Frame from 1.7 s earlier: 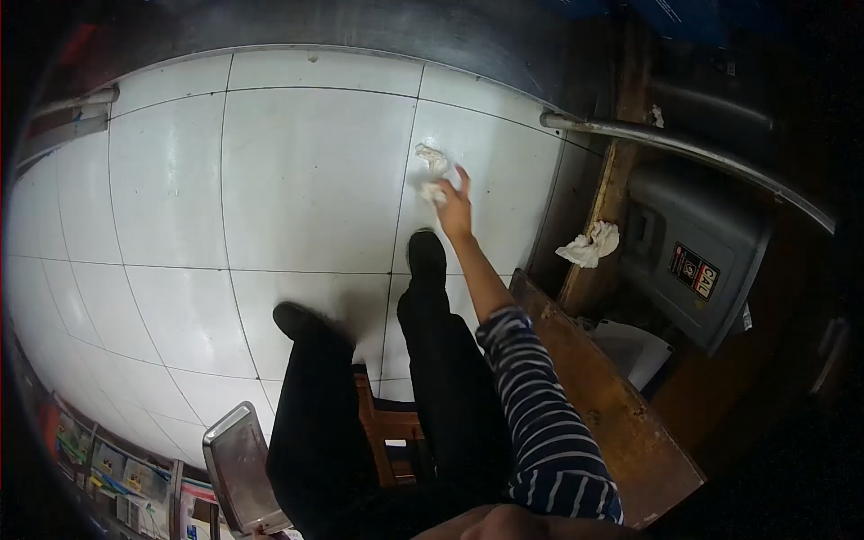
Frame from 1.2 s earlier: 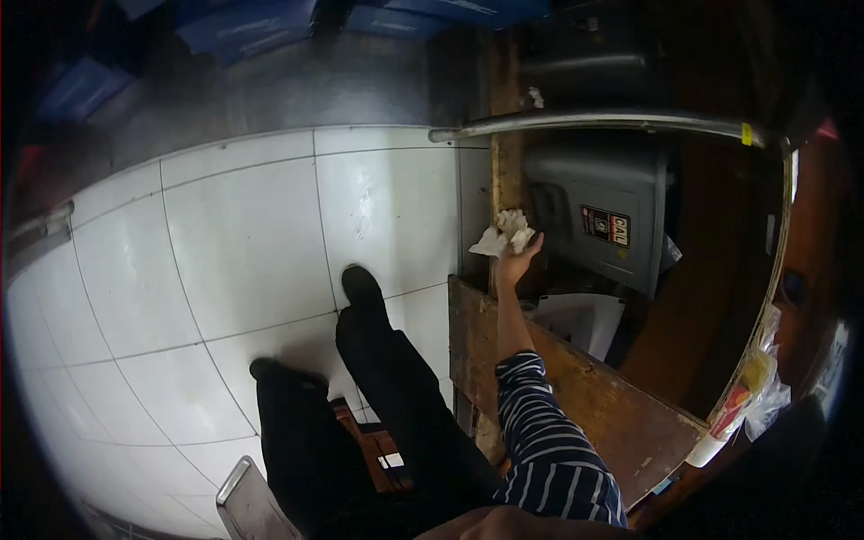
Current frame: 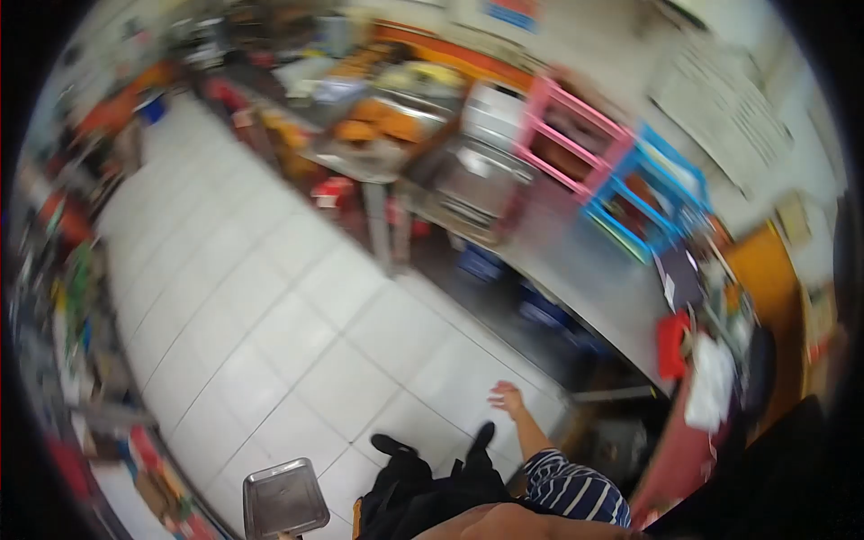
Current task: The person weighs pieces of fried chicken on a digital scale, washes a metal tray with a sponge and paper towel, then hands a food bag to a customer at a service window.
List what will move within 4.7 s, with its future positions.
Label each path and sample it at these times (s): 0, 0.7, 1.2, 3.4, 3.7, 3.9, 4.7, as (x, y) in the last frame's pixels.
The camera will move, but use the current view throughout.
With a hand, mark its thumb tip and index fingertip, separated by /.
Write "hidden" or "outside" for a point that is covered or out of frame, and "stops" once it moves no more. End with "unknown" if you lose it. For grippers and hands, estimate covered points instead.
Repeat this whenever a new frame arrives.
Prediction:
rectangular metal tray: hidden (175, 445) (84, 438) hidden hidden (86, 467) (82, 461)
right hand: (500, 386)/(497, 383) (183, 304)/(188, 303) (62, 354)/(65, 356) unknown

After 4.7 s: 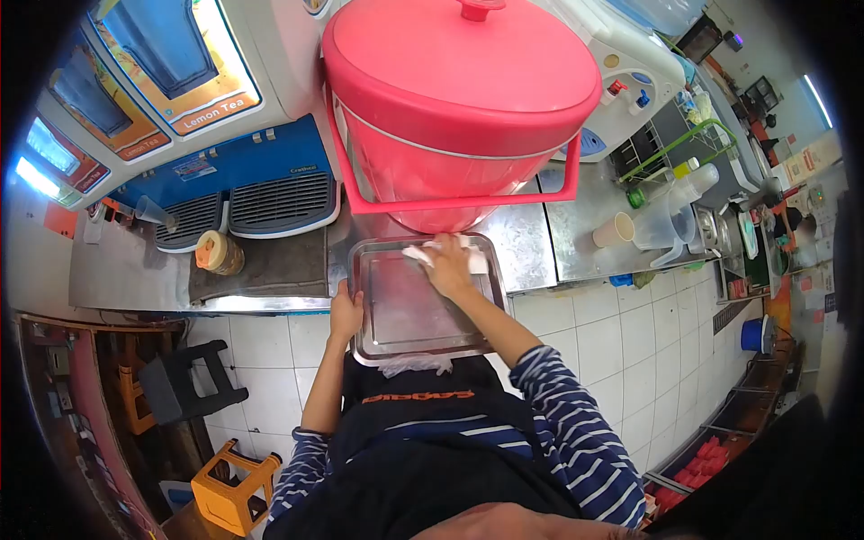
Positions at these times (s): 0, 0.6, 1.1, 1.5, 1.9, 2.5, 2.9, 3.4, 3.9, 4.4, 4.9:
rectangular metal tray: (424, 300) (418, 300) (424, 297) (419, 302) (422, 299) (405, 302) (404, 301) (482, 353) (588, 484) outside outside
white paper towel: (445, 258) (360, 253) (368, 266) (454, 247) (390, 304) (442, 326) (352, 331) (456, 407) (541, 492) outside outside
left hand: (360, 292)/(348, 280) (349, 285)/(345, 279) (356, 287)/(347, 275) (353, 296)/(349, 291) (353, 289)/(352, 293) (346, 294)/(341, 295) (339, 287)/(347, 298) (431, 325)/(436, 327) (575, 469)/(569, 470) (563, 535)/(560, 538) outside
right hand: (424, 264)/(423, 249) (361, 259)/(354, 242) (366, 273)/(360, 257) (464, 260)/(454, 248) (401, 321)/(395, 301) (454, 339)/(450, 318) (356, 348)/(351, 322) (448, 415)/(461, 393) (528, 497)/(551, 494) outside outside

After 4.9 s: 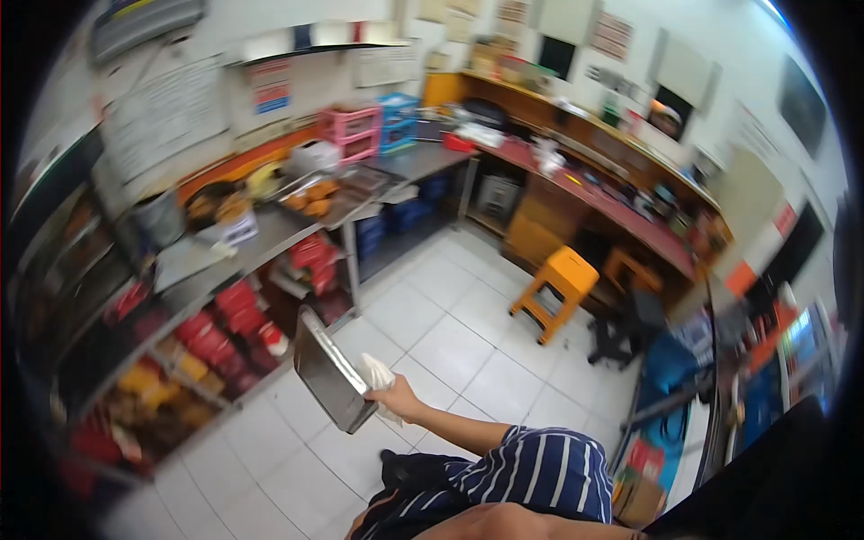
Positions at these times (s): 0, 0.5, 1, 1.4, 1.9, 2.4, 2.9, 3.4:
rectangular metal tray: (328, 371) (364, 288) (380, 193) (461, 193) (521, 172) (556, 151) (582, 148) (545, 137)
white paper towel: (379, 382) (389, 301) (450, 197) (512, 220) (513, 149) (577, 162) (584, 138) (573, 162)
left hand: (397, 514)/(401, 506) (309, 346)/(306, 339) (313, 206)/(331, 206) (429, 171)/(437, 176) (504, 161)/(506, 164) (545, 144)/(544, 147) (571, 141)/(571, 144) (540, 121)/(535, 123)
right hand: (367, 394)/(368, 379) (376, 306)/(384, 297) (439, 200)/(439, 198) (507, 217)/(515, 220) (510, 150)/(513, 146) (574, 161)/(577, 161) (582, 140)/(583, 136) (573, 161)/(576, 159)

